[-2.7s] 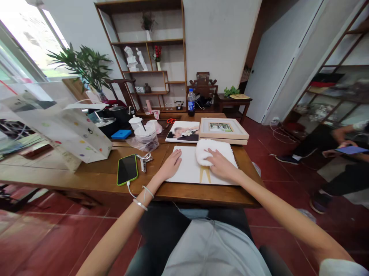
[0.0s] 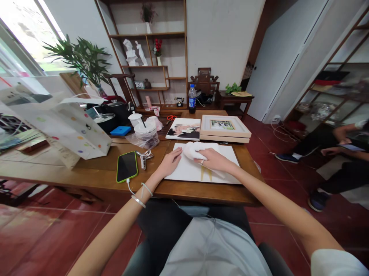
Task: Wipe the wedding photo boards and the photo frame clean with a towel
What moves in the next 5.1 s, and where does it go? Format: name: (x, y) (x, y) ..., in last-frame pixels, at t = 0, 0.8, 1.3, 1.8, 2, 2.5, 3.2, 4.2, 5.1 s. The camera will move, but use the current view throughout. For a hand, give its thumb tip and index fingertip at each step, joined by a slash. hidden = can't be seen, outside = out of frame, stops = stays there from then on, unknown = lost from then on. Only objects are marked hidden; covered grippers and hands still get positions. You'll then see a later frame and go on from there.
white fluffy towel: (199, 151) (212, 144) (231, 172) (225, 148) (228, 156) (227, 155) (229, 171) (209, 166) (206, 149)
right hand: (197, 160)/(194, 156) (214, 149)/(207, 145) (245, 189)/(230, 186) (230, 163)/(219, 158) (234, 173)/(221, 171) (232, 169)/(221, 164) (229, 187)/(223, 183) (217, 189)/(204, 186) (202, 164)/(195, 159)

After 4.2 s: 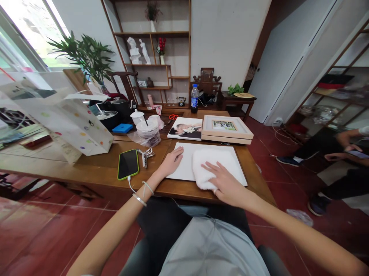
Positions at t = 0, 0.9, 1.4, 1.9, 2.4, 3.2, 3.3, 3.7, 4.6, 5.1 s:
white fluffy towel: (211, 166) (207, 149) (204, 176) (205, 149) (200, 163) (204, 148) (202, 147) (192, 168) (191, 141) (225, 146)
right hand: (218, 190)/(205, 187) (203, 164)/(196, 159) (211, 196)/(201, 195) (200, 150)/(196, 151) (193, 179)/(189, 175) (200, 154)/(196, 154) (198, 158)/(192, 155) (189, 185)/(185, 185) (198, 151)/(186, 147) (234, 160)/(221, 149)

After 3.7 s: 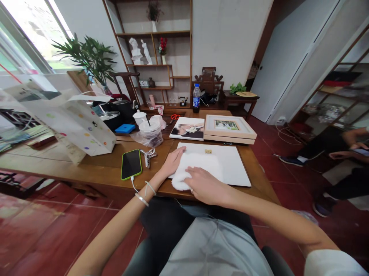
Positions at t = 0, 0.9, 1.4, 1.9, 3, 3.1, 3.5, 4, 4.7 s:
white fluffy towel: (195, 169) (194, 141) (228, 146) (230, 161) (236, 176) (235, 164) (231, 151) (230, 169) (223, 151)
right hand: (192, 185)/(188, 185) (201, 151)/(189, 146) (238, 160)/(224, 149) (241, 178)/(223, 172) (256, 196)/(236, 191) (253, 181)/(232, 174) (232, 169)/(221, 164) (233, 184)/(226, 180) (220, 168)/(210, 162)

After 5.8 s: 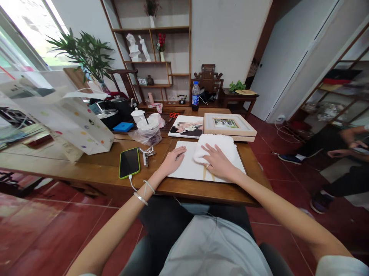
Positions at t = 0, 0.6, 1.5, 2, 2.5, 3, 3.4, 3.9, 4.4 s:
white fluffy towel: (214, 148) (212, 166) (199, 177) (203, 148) (196, 159) (210, 160) (188, 130) (195, 142) (217, 142)
left hand: (185, 155)/(188, 151) (185, 155)/(188, 151) (185, 156)/(189, 151) (185, 155)/(190, 151) (179, 148)/(184, 144) (185, 157)/(190, 152) stops
right hand: (209, 164)/(201, 159) (219, 183)/(207, 179) (200, 197)/(190, 194) (203, 158)/(195, 157) (192, 175)/(183, 171) (216, 164)/(211, 163) (197, 140)/(185, 136) (197, 150)/(187, 149) (226, 153)/(213, 146)

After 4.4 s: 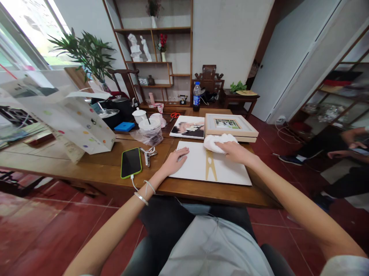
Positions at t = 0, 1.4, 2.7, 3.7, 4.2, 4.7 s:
white fluffy towel: (219, 143) (230, 154) (237, 177) (224, 167) (216, 153) (212, 162)
right hand: (229, 153)/(215, 146) (239, 169)/(222, 164) (253, 196)/(232, 188) (232, 188)/(215, 185) (222, 165)/(208, 158) (212, 178)/(201, 174)

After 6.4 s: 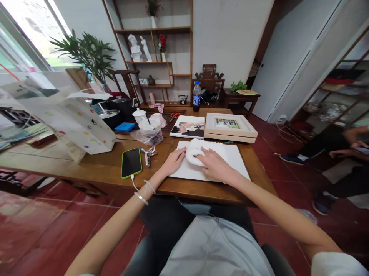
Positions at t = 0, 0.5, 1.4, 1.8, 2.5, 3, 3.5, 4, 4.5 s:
white fluffy towel: (205, 152) (196, 169) (183, 142) (204, 140) (235, 134) (231, 153) (237, 164) (231, 150) (234, 176)
right hand: (205, 167)/(193, 158) (202, 183)/(190, 187) (196, 148)/(185, 140) (216, 143)/(205, 138) (251, 147)/(241, 139) (238, 169)/(221, 165) (260, 174)/(238, 171) (231, 167)/(218, 161) (246, 195)/(229, 191)

